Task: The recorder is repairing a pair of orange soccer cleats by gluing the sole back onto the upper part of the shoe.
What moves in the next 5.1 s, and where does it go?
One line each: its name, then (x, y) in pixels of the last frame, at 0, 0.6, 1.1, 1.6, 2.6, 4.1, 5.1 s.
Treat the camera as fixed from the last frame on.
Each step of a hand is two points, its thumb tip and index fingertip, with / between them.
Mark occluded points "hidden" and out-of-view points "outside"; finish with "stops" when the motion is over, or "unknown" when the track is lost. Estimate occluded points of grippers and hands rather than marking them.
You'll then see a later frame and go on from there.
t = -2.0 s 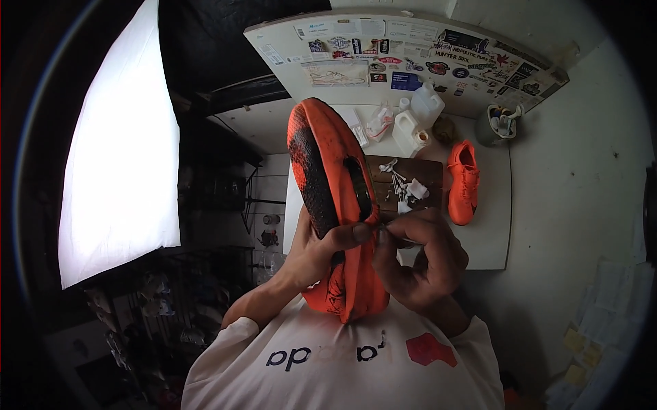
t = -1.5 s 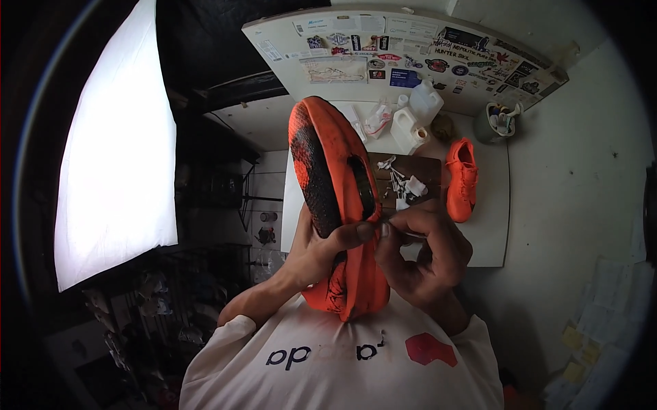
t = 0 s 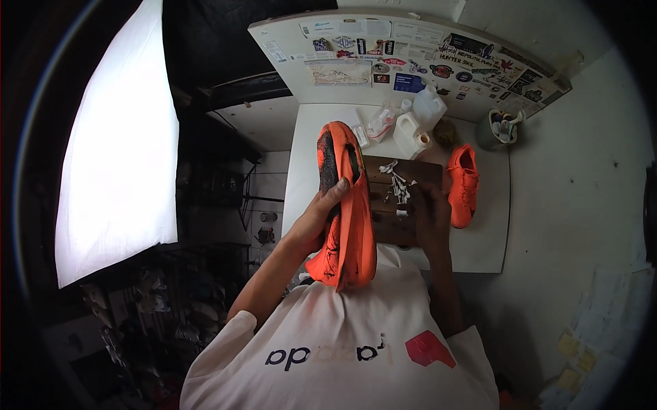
orange soccer cleat with loose sole: (344, 205) (347, 196) (342, 194) stops
cotton swab stick: hidden (413, 207) (413, 208) (395, 204) (377, 220) (382, 193) (390, 204)
left hand: (344, 179)/(358, 186) (351, 181)/(349, 189) (337, 186)/(330, 181) (384, 210)/(382, 204) (369, 231)/(365, 228) (375, 199)/(379, 206) (387, 212)/(385, 207)
right hand: (413, 191)/(410, 188) (409, 208)/(412, 207) (405, 210)/(410, 206) (396, 207)/(397, 198) (410, 217)/(412, 219) (395, 216)/(398, 209) (401, 206)/(407, 198)

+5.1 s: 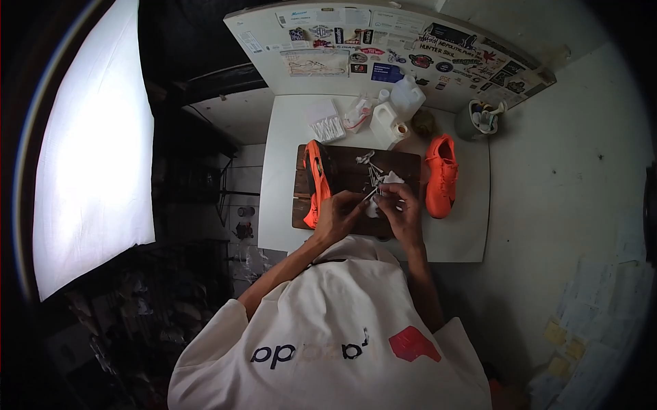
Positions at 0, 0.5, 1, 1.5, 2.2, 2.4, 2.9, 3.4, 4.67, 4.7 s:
cotton swab stick: (368, 196) (389, 195) (383, 195) (383, 202) (403, 203) (403, 204) (400, 203) (403, 202) (387, 208) (387, 208)
small white cotton piece: (372, 209) (364, 194) (366, 188) (370, 201) (391, 199) (390, 200) (387, 198) (392, 197) (370, 183) (370, 183)
left hand: (364, 204)/(363, 198) (354, 195)/(353, 192) (359, 194)/(360, 184) (367, 198)/(369, 198) (370, 208)/(375, 200) (369, 200)/(370, 198) (368, 204)/(366, 200) (381, 195)/(387, 195) (377, 184)/(379, 180) (377, 183)/(379, 180)
right hand: (378, 198)/(385, 189) (389, 192)/(385, 188) (377, 197)/(377, 192) (377, 204)/(376, 204) (396, 204)/(395, 201) (396, 204)/(394, 203) (394, 201)/(393, 206) (394, 202)/(391, 201) (388, 216)/(383, 185) (388, 218)/(382, 188)

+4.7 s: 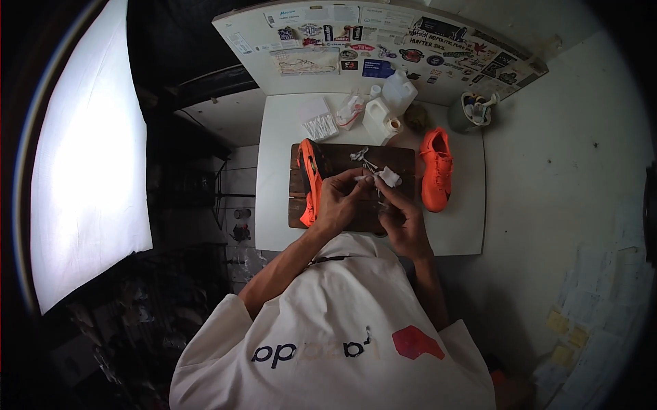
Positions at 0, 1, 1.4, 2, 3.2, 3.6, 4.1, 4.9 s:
cotton swab stick: (383, 204) hidden hidden (400, 197) (381, 194) (379, 193) (377, 192) (378, 198)
small white cotton piece: (365, 179) (378, 182) (384, 182) (384, 182) (373, 193) (384, 193) (383, 189) (388, 194)
left hand: (372, 179)/(374, 176) (377, 187)/(380, 179) (378, 186)/(384, 177) (375, 183)/(378, 177) (371, 181)/(369, 195) (372, 196)/(372, 184) (375, 189)/(370, 193) (368, 209)/(374, 194)
right hand: (384, 214)/(377, 184) (393, 186)/(390, 177) (394, 191)/(394, 182) (389, 193)/(391, 185) (382, 201)/(383, 195) (386, 199)/(389, 194) (379, 204)/(382, 198) (384, 203)/(387, 198)

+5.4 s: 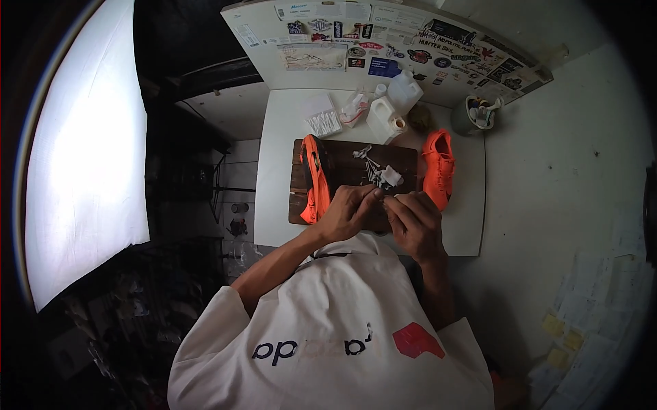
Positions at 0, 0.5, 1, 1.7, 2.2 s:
left hand: (380, 195)/(375, 203) (371, 207)/(379, 193) (374, 207)/(380, 197) (377, 212)/(381, 196) (382, 202)/(381, 198)

